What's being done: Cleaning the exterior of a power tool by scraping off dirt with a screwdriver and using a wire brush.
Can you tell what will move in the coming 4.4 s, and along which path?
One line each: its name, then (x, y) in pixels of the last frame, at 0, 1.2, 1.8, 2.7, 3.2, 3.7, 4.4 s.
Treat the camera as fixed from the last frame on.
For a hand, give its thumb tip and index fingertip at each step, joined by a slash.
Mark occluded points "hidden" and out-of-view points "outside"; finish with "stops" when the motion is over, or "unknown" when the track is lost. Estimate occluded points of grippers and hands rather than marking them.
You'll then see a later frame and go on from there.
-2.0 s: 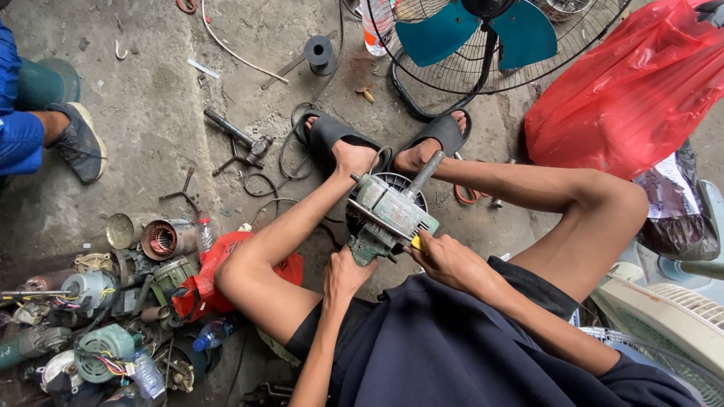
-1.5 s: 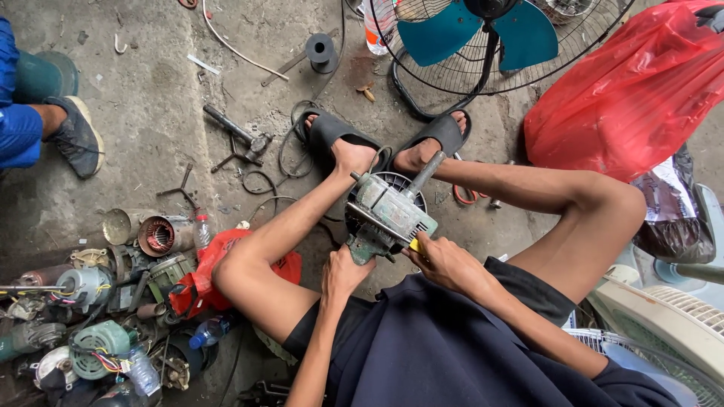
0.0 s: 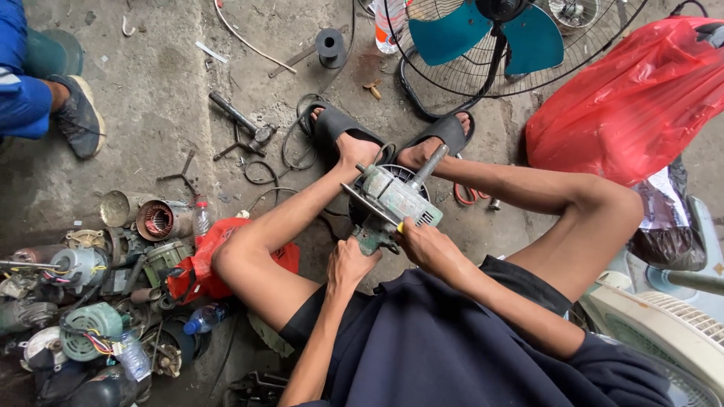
wire brush with yellow handle: (382, 215) (399, 221) (384, 212) (386, 207) (378, 195) (380, 201) (401, 227)
right hand: (398, 236)/(410, 232) (419, 238)/(433, 234) (401, 234)/(412, 231) (400, 228)/(413, 222) (393, 216)/(407, 212) (396, 222)/(407, 211) (423, 246)/(434, 238)

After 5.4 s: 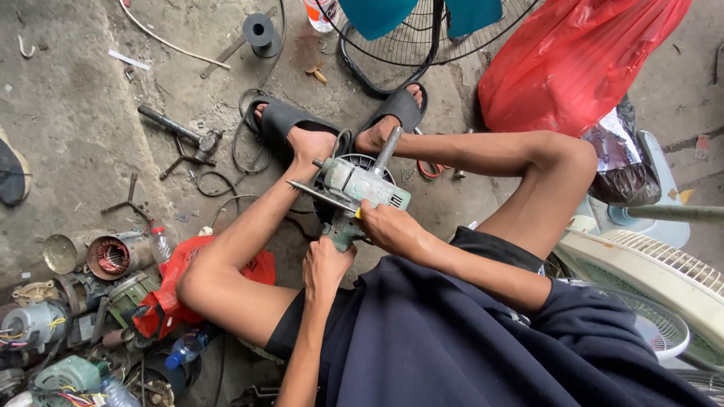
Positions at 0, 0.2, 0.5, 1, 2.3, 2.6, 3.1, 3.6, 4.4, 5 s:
grey-green power tool: (359, 192) (358, 200) (358, 195) (361, 196) (359, 198) (360, 192) (361, 195) (361, 198) (361, 199) (356, 207)
wire brush with yellow handle: (338, 203) (368, 216) (345, 204) (357, 208) (365, 211) (344, 199) (357, 207) (366, 216) (357, 210) (367, 196)
right hand: (363, 222)/(372, 216) (390, 230)/(402, 225) (365, 219)/(378, 213) (376, 225)/(389, 213) (382, 229)/(400, 221) (363, 221)/(377, 213) (378, 225)/(390, 214) (388, 231)/(401, 221) (379, 226)/(388, 216) (380, 213)/(395, 212)

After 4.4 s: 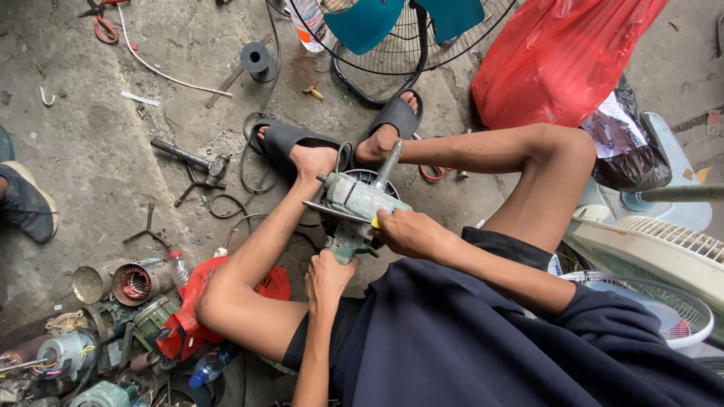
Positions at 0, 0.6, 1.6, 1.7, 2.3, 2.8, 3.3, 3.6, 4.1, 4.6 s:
wire brush with yellow handle: (355, 218) (363, 203) (368, 197) (369, 196) (368, 195) (355, 194) (359, 209) (361, 212) (359, 212) (362, 202)
left hand: (348, 259)/(338, 273) (345, 263)/(327, 274) (348, 258)/(322, 242) (347, 258)/(323, 244) (346, 255)/(323, 240) (355, 251)/(323, 236) (357, 249)/(322, 237) (358, 250)/(321, 238) (362, 250)/(325, 241) (343, 241)/(317, 220)
right hand: (378, 232)/(387, 221) (377, 218)/(393, 217) (383, 222)/(393, 215) (383, 222)/(393, 214) (376, 225)/(390, 213) (369, 216)/(391, 215) (374, 228)/(386, 224) (377, 228)/(389, 225) (376, 227)/(387, 222) (376, 220)/(388, 216)

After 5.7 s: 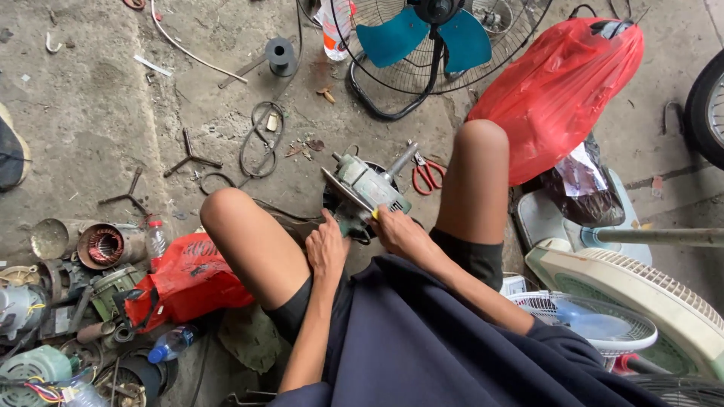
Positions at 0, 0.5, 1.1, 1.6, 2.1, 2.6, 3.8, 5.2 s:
grey-green power tool: (363, 193) (362, 189) (356, 192) (349, 195) (349, 194) (346, 188) (367, 187) (362, 201)
wire brush with yellow handle: (359, 200) (345, 193) (365, 202) (360, 208) (335, 204) (369, 192) (360, 191) (377, 212)
left hand: (346, 237)/(324, 212) (340, 238)/(318, 214) (343, 238)/(318, 217) (338, 238)/(311, 224) (333, 242)/(312, 228) (340, 232)/(309, 215) (358, 234)/(336, 215) (344, 246)/(323, 228)
right hand: (371, 223)/(381, 221) (359, 213)/(370, 212) (383, 218)/(397, 214) (379, 217)/(400, 212) (351, 218)/(363, 214) (390, 201)/(395, 184) (374, 202)/(390, 200) (399, 227)/(408, 219)

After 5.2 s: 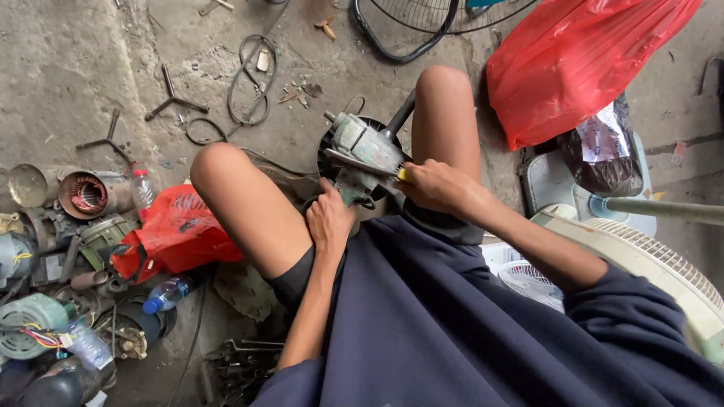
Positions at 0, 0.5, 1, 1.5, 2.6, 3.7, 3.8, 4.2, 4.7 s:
wire brush with yellow handle: (379, 170) (392, 175) (385, 170) (363, 159) (372, 170) (379, 168) (403, 179) (385, 168) (395, 174)
left hand: (343, 201)/(321, 181) (348, 202)/(324, 182) (352, 197)/(328, 180) (354, 202)/(327, 178) (357, 198)/(332, 183) (356, 201)/(332, 181) (360, 198)/(332, 178) (355, 195)/(327, 179) (351, 194)/(324, 181)
right hand: (401, 188)/(412, 179) (415, 181)/(431, 187) (405, 185)/(418, 186) (384, 174)/(396, 169) (388, 193)/(402, 191) (398, 187)/(411, 180) (427, 196)/(438, 190) (408, 186)/(420, 176) (418, 191)/(432, 185)

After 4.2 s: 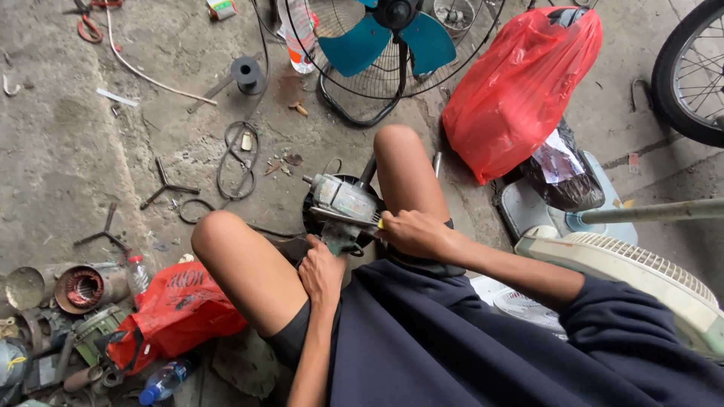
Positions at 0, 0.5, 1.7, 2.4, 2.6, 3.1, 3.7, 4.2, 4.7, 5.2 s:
grey-green power tool: (343, 208) (340, 207) (341, 211) (340, 205) (339, 209) (341, 213) (338, 211) (338, 220) (279, 279) (279, 279)
wire brush with yellow handle: (361, 222) (371, 226) (349, 221) (320, 217) (360, 223) (347, 228) (330, 220) (396, 197) (387, 201) (388, 199)
left hand: (338, 252)/(310, 241) (334, 252)/(307, 244) (341, 260)/(309, 246) (342, 258)/(313, 247) (338, 260)/(305, 245) (340, 259)/(310, 252) (341, 259)/(317, 253) (358, 256)/(302, 249) (379, 376)/(372, 319) (375, 380)/(371, 337)
right hand: (384, 234)/(394, 224) (394, 237)/(406, 230) (370, 235)/(380, 225) (341, 237)/(351, 221) (381, 233)/(393, 220) (366, 236)/(385, 227) (342, 230)/(362, 220) (412, 209)/(439, 213) (402, 214)/(426, 210) (406, 222)/(425, 217)

